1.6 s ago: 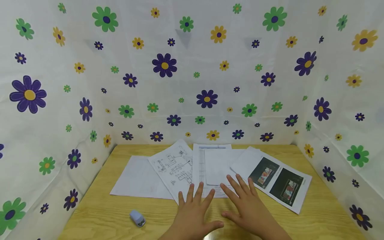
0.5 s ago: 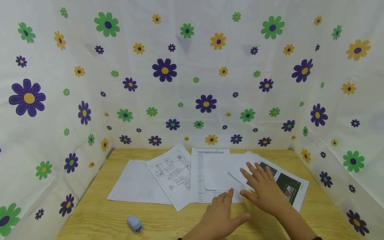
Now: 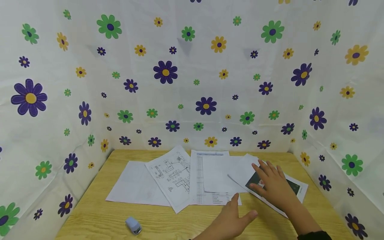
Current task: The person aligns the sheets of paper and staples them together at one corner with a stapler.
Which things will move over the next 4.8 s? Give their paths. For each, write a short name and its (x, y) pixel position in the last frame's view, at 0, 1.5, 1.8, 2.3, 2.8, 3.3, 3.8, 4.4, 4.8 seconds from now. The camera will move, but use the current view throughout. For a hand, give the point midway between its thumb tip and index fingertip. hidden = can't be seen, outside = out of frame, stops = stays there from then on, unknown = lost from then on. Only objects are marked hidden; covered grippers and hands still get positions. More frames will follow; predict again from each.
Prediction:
paper sheet with two dark photos: (259, 177) (259, 177) (271, 186) (269, 188) (264, 188) (259, 191) (260, 191) (264, 189) (265, 189)
left hand: (237, 196) (239, 192) (240, 194) (240, 193) (239, 190) (241, 188) (239, 189) (241, 186) (242, 180)
right hand: (241, 171) (265, 167) (271, 168) (273, 170) stops

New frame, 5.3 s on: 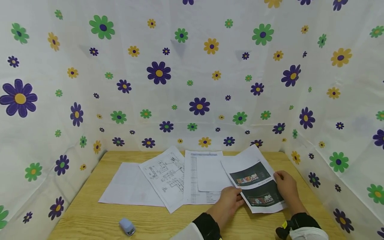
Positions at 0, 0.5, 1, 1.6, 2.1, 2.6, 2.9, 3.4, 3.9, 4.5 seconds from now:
paper sheet with two dark photos: (253, 181) (248, 175) (235, 168) (225, 160) (208, 166) (202, 166) (199, 171) (199, 174) (199, 180) (199, 186)
left hand: (232, 182) (230, 179) (212, 169) (197, 157) (180, 159) (173, 158) (171, 162) (171, 169) (171, 175) (170, 180)
right hand: (264, 170) (260, 167) (249, 161) (238, 158) (223, 160) (217, 162) (214, 164) (215, 169) (215, 174) (214, 180)

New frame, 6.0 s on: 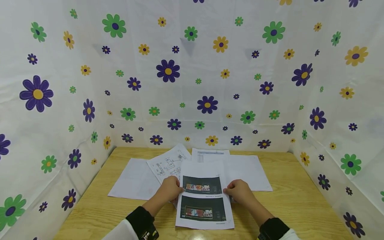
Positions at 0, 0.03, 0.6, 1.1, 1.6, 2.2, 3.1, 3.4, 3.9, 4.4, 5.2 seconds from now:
left hand: (177, 185) (177, 185) (176, 186) (176, 187) (186, 172) (203, 168) (208, 158) (211, 160) (210, 165) stops
right hand: (218, 187) (218, 187) (219, 187) (222, 185) (227, 182) (233, 178) (250, 176) (253, 178) (253, 177) (250, 175) (252, 169)

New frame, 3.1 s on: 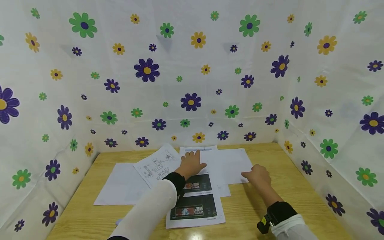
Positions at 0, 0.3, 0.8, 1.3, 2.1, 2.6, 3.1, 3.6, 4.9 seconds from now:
blank white paper sheet: (225, 166) (225, 166) (226, 166) (227, 163) (226, 160) (228, 166) (229, 160) (230, 159) (231, 156)
left hand: (195, 156) (199, 158) (198, 163) (198, 165) (198, 165) (198, 165) (197, 162) (204, 142) (205, 137)
right hand: (238, 170) (241, 172) (241, 170) (237, 169) (240, 163) (244, 166) (249, 159) (251, 155) (247, 149)

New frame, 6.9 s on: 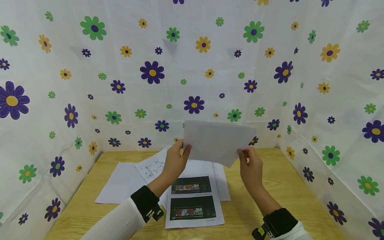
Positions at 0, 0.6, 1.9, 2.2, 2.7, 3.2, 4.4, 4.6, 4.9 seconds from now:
blank white paper sheet: (216, 142) (202, 155) (194, 185) (193, 189) (194, 194) (194, 196) (193, 193) stops
left hand: (186, 142) (172, 154) (164, 180) (163, 184) (164, 189) stops
right hand: (230, 149) (219, 151) (209, 174) (207, 177) (208, 182) (208, 182) (207, 181) (207, 180) (207, 177)

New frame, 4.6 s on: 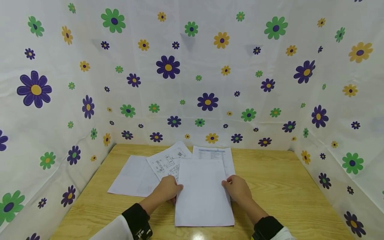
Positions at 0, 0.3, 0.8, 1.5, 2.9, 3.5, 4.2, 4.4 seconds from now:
left hand: (174, 186) (175, 185) (174, 183) (185, 171) (191, 152) stops
right hand: (217, 179) (217, 176) (221, 176) (227, 172) (230, 174) (231, 176) stops

